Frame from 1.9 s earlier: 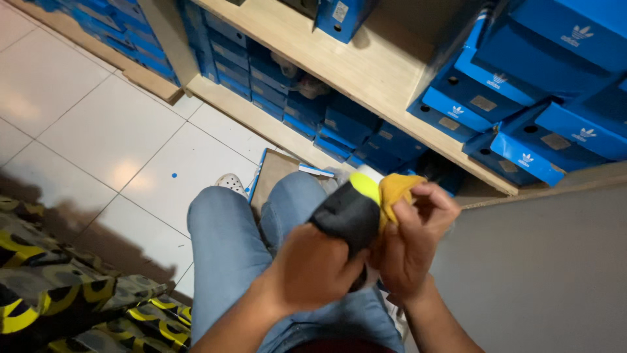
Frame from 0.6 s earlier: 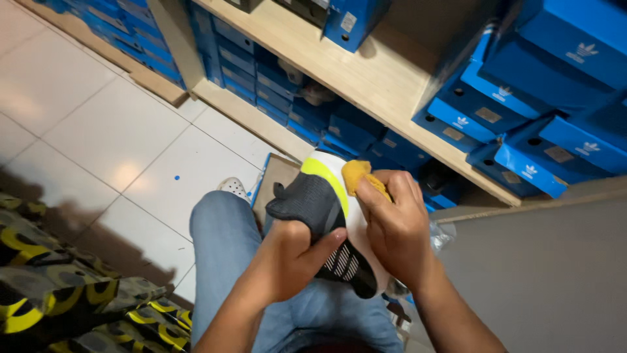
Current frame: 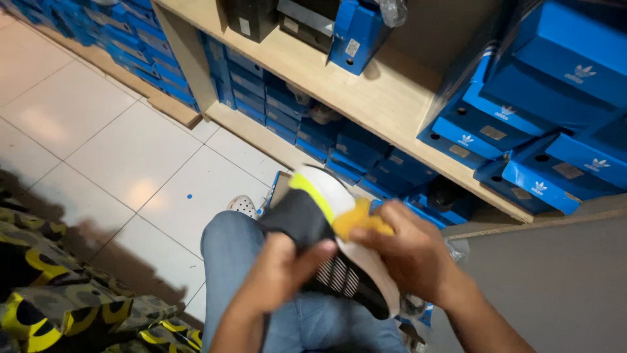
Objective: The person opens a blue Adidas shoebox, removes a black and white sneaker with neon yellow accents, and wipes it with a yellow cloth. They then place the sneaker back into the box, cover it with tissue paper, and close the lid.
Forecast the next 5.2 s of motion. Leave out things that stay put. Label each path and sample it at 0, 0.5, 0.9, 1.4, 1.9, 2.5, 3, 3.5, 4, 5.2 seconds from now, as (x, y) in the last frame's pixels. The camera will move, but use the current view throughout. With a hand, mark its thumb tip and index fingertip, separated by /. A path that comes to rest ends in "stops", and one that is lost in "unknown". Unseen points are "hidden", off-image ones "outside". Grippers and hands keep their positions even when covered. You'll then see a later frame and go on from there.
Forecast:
black and white sneaker with neon yellow accents: (328, 243) (335, 256) (314, 225) (288, 218) (295, 227) (288, 219) (286, 214) (300, 206) (348, 222) (326, 224)
yellow cloth: (359, 222) (370, 211) (379, 244) (363, 232) (362, 229) (369, 224) (370, 221) (378, 224) (397, 192) (367, 194)
left hand: (333, 248)/(334, 212) (339, 255)/(347, 216) (315, 232)/(308, 190) (275, 214)/(277, 187) (278, 219)/(283, 199) (257, 206)/(262, 212) (249, 201)/(252, 221) (263, 194)/(269, 207) (375, 291)/(349, 252) (304, 242)/(310, 221)
right hand: (373, 242)/(354, 236) (385, 230)/(365, 224) (389, 260)/(365, 256) (400, 253)/(357, 265) (380, 247)/(352, 256) (385, 248)/(365, 243) (389, 244)/(364, 229) (399, 226)/(377, 207) (398, 203)/(396, 181) (384, 208)/(365, 194)

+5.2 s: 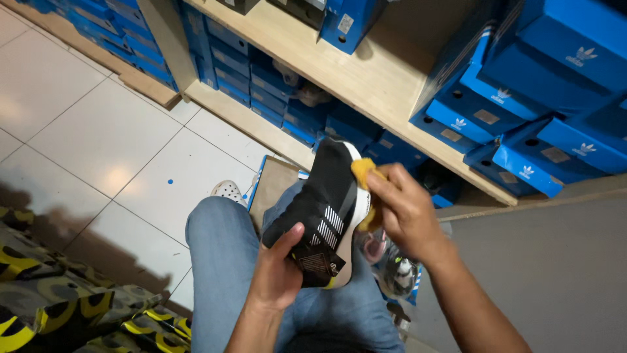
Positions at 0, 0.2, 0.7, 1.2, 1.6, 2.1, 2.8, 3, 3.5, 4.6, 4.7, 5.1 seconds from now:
black and white sneaker with neon yellow accents: (323, 214) (320, 208) (317, 211) (326, 215) (314, 204) (308, 199) (318, 200) (313, 187) (314, 175) (275, 159) (268, 157) (256, 157)
yellow cloth: (366, 182) (366, 186) (364, 191) (369, 188) (354, 213) (343, 240) (358, 203) (352, 195) (347, 200) (345, 202) (346, 209) (345, 203)
left hand: (301, 232)/(306, 210) (294, 226)/(298, 206) (297, 232)/(294, 213) (304, 228)/(313, 215) (289, 215)/(306, 205) (275, 205)/(297, 203) (287, 205)/(310, 207) (283, 194)/(306, 198) (286, 181)/(300, 181) (257, 180)/(269, 174) (252, 182)/(261, 175) (245, 184)/(257, 178)
right hand: (383, 198)/(366, 184) (371, 209)/(369, 192) (375, 212)/(364, 194) (375, 217)/(368, 200) (364, 232)/(353, 221) (355, 268)/(349, 250) (359, 224)/(350, 213) (360, 222)/(350, 212) (359, 224)/(338, 212) (350, 225)/(336, 210) (359, 229)/(335, 220) (354, 218)/(336, 212)

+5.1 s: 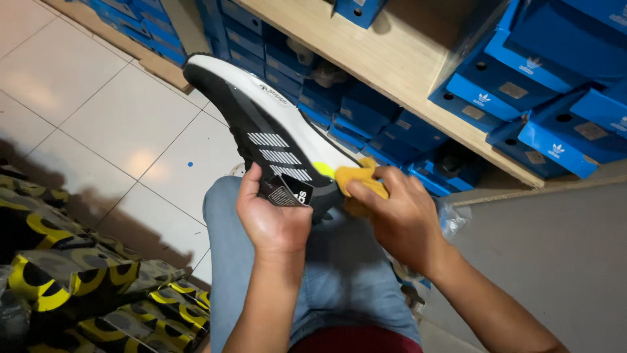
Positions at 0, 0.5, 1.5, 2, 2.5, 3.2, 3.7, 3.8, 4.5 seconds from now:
black and white sneaker with neon yellow accents: (269, 135) (280, 133) (315, 161) (327, 172) (345, 185) (345, 176) (339, 182) (336, 179) (334, 203)
yellow cloth: (360, 182) (367, 178) (372, 191) (376, 180) (390, 197) (385, 188) (400, 192) (398, 192) (360, 230)
left hand: (259, 162)/(271, 157) (326, 201)/(327, 203) (315, 159)/(315, 167) (321, 167)/(333, 168) (320, 173)/(336, 180) (301, 197)/(330, 180) (294, 203)/(324, 190) (292, 199)/(322, 187) (314, 207)/(331, 209)
right hand: (369, 198)/(350, 191) (368, 203)/(364, 173) (362, 205)/(359, 195) (377, 194)/(368, 190) (383, 201)/(383, 211) (383, 202)/(377, 196) (404, 205)/(402, 179) (407, 213)/(395, 194) (365, 259)/(338, 242)

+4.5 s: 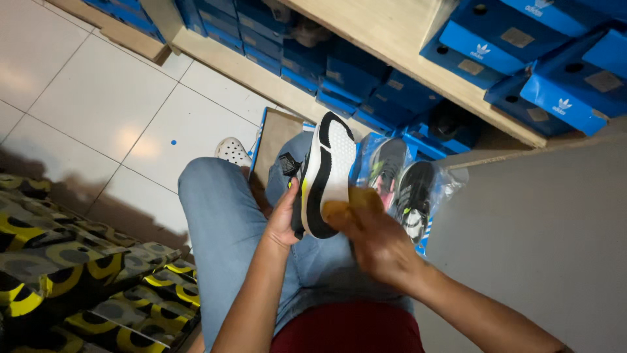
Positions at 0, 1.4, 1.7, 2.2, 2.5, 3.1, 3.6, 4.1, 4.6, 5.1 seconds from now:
black and white sneaker with neon yellow accents: (322, 176) (321, 181) (320, 183) (325, 183) (327, 183) (319, 178) (323, 185) (315, 187) (318, 181) (335, 163)
yellow cloth: (349, 206) (342, 158) (350, 128) (342, 151) (343, 155) (339, 153) (355, 152) (359, 163) (383, 158) (381, 126)
left hand: (301, 182)/(320, 182) (297, 189)/(316, 195) (295, 191)/(314, 194) (298, 189)/(316, 196) (301, 188)/(313, 199) (294, 184)/(314, 190) (294, 192)/(308, 196) (285, 194)/(307, 195) (292, 193)/(298, 197) (338, 196)/(311, 218)
right hand: (355, 236)/(326, 219) (354, 185)/(334, 161) (359, 157)/(341, 130) (356, 184)/(326, 152) (356, 183)/(331, 158) (358, 181)/(331, 162) (363, 177)/(347, 145) (364, 187)/(343, 159) (398, 166)/(404, 131) (384, 144)/(384, 127)

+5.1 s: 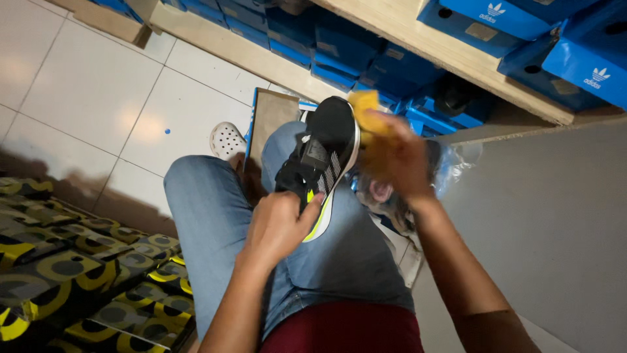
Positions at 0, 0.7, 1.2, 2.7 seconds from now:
black and white sneaker with neon yellow accents: (319, 165) (319, 160) (324, 160) (342, 151)
yellow cloth: (368, 120) (349, 113) (364, 165) (376, 168)
left hand: (323, 203)/(296, 226) (333, 198)/(310, 217) (329, 198)/(307, 209) (333, 186)/(317, 193)
right hand: (372, 141)/(372, 121) (358, 146)/(348, 112) (377, 195)/(364, 174) (367, 187)/(378, 175)

